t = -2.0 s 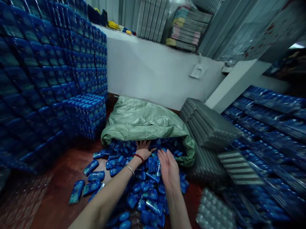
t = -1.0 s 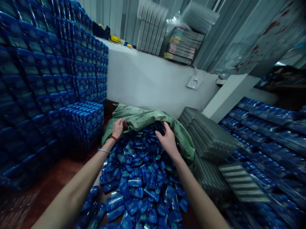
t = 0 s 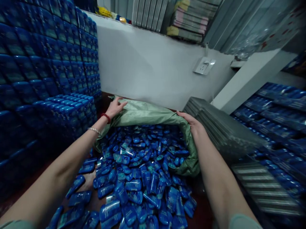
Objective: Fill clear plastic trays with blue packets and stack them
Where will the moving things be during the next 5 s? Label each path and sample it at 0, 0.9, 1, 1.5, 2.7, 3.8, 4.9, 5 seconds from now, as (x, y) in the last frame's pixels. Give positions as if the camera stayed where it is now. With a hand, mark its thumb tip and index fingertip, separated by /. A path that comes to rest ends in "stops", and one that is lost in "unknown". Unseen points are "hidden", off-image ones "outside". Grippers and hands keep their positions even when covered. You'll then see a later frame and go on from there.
green woven sack: (146, 116) (156, 104) (151, 106) (144, 115) stops
left hand: (129, 104)/(127, 103) (144, 100)/(146, 94) (140, 104)/(143, 98) (82, 176)/(84, 167) (101, 213)/(110, 190) outside outside outside
right hand: (174, 112)/(171, 116) (162, 110)/(159, 101) (154, 114)/(152, 108) (133, 173)/(134, 160) (112, 204)/(111, 191) (105, 219)/(96, 210) outside outside

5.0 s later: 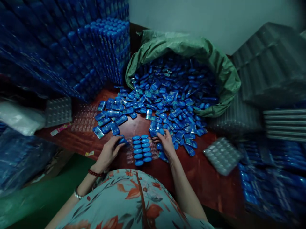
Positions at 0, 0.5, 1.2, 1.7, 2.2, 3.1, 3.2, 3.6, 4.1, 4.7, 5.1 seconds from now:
blue packet: (159, 132) (162, 132) (181, 191) (171, 157) (157, 138) (150, 136) (149, 136) (144, 138) (142, 136) (142, 136) (146, 133)
left hand: (124, 144)/(125, 138) (122, 135)/(123, 131) (123, 137)/(123, 133) (121, 141)/(129, 138) (125, 141)/(130, 139) (140, 137)/(137, 141) (141, 138)/(137, 140) (134, 142)/(135, 147) (131, 139)/(132, 144) (130, 139)/(131, 144) (126, 133)/(130, 131)
right hand: (157, 132)/(160, 130) (160, 132)/(163, 129) (180, 189)/(177, 184) (176, 157)/(177, 154) (160, 139)/(162, 136) (158, 136)/(159, 135) (158, 136)/(158, 134) (156, 135)/(155, 134) (154, 136)/(156, 133) (154, 135)/(159, 134) (157, 143)/(160, 136)

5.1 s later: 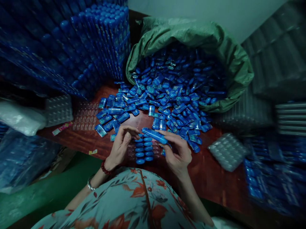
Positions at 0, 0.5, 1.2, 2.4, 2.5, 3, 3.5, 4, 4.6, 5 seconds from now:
clear plastic tray with blue packets: (144, 149) (144, 149) (143, 143) (140, 140) (140, 140) (141, 141) (144, 139) (143, 139) (141, 141) (141, 141)
blue packet: (154, 135) (158, 140) (161, 123) (151, 130) (154, 131) stops
blue packet: hidden hidden hidden hidden hidden (163, 132) (163, 137) (156, 135) stops
left hand: (130, 133)/(134, 130) (145, 136)/(149, 127) (141, 150)/(146, 138) (141, 143)/(143, 130) (141, 143)/(143, 130) (144, 143)/(147, 130) (154, 139)/(161, 134) (141, 146)/(145, 135) (122, 139)/(123, 131) (117, 140)/(112, 136)
right hand: (163, 142)/(166, 135) (165, 153)/(159, 149) (162, 129)/(154, 124) (154, 132)/(149, 128) (163, 134)/(156, 127) (164, 135)/(162, 136) (162, 141)/(159, 136) (160, 140)/(153, 133) (165, 133)/(165, 124) (163, 128)/(164, 127)

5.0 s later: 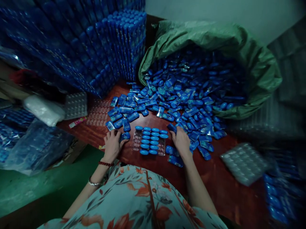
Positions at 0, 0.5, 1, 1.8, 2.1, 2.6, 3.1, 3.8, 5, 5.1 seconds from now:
blue packet: (125, 135) (126, 137) (135, 132) (137, 132) (139, 131) (140, 131) (143, 127) stops
blue packet: (172, 128) (167, 140) (162, 139) stops
blue packet: (171, 151) (171, 151) (171, 150) (172, 148) (174, 149) (170, 146) (170, 146) (161, 144) (157, 136) (157, 136)
blue packet: (175, 161) (175, 161) (175, 161) (175, 161) (175, 161) (175, 161) (175, 161) (175, 161) (174, 156) (168, 154)
blue packet: hidden (130, 123) (130, 123) (130, 123) (130, 123) (130, 123) (131, 123) (127, 134) (140, 130) (138, 132)
left hand: (126, 138)/(121, 133) (128, 138)/(128, 135) (132, 134)/(136, 133) (132, 135)/(137, 133) (132, 134)/(139, 131) (133, 135)/(139, 132) (128, 123)/(134, 119) (124, 134)/(123, 131) (136, 132)/(142, 131) (137, 133)/(140, 133)
right hand: (171, 131)/(173, 129) (171, 145)/(167, 140) (165, 143)/(160, 142) (177, 149)/(173, 140) (185, 153)/(179, 147) (172, 149)/(171, 143) (168, 148)/(168, 144) (163, 150)/(157, 144) (172, 160)/(171, 155) (169, 159)/(168, 153)

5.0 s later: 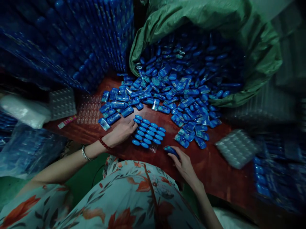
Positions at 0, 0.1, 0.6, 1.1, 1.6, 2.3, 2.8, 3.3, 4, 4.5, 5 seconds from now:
clear plastic tray with blue packets: (147, 134) (145, 134) (145, 135) (140, 133) (141, 133) (141, 129) (141, 125) (143, 128) (141, 128) stops
blue packet: (170, 150) (164, 149) (159, 145) (152, 137) (149, 134) stops
blue packet: (134, 126) (133, 128) (133, 131) (126, 123) stops
blue packet: hidden hidden hidden (114, 118) (117, 140) (124, 127) (127, 121) (126, 132) (124, 129) (122, 127) (122, 127)
blue packet: hidden hidden hidden (181, 140) (180, 137) (173, 141) (171, 141) (169, 139) (155, 141) (154, 140) (153, 137)
blue packet: hidden hidden hidden hidden (103, 124) (103, 124) (103, 124) (103, 124) (103, 124) (102, 123) (110, 128)
left hand: (130, 128)/(136, 126) (131, 129)/(135, 128) (130, 133)/(133, 128) (115, 121)/(114, 117) (118, 143)/(120, 138) (124, 132)/(130, 127) (123, 128)/(129, 126) (124, 138)/(129, 133) (127, 133)/(134, 130) (108, 123)/(100, 115) (110, 132)/(109, 122)
right hand: (169, 153)/(168, 147) (166, 152)/(164, 145) (167, 150)/(160, 146) (160, 140)/(153, 137) (178, 137)/(180, 131) (170, 143)/(172, 136) (170, 143)/(171, 142) (170, 140)/(170, 137) (163, 143)/(154, 139) (159, 142)/(154, 137) (157, 139)/(152, 137)

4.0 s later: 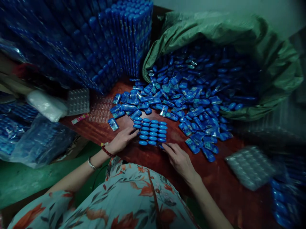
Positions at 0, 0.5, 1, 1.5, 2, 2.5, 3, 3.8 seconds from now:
blue packet: (113, 124) (113, 123) (120, 128) (134, 134) (136, 134) (138, 132) (138, 129) hidden
left hand: (135, 136)/(142, 133) (117, 124)/(111, 115) (119, 132)/(120, 123) (128, 137)/(135, 132) (133, 137)/(139, 133) (133, 135)/(140, 130) (135, 133)/(141, 131) (124, 117)/(123, 110)
right hand: (170, 151)/(161, 145) (166, 148)/(161, 143) (165, 145)/(159, 142) (169, 149)/(164, 145) (163, 148)/(159, 147) (163, 147)/(160, 142) (143, 136)/(143, 123) (147, 137)/(148, 123)

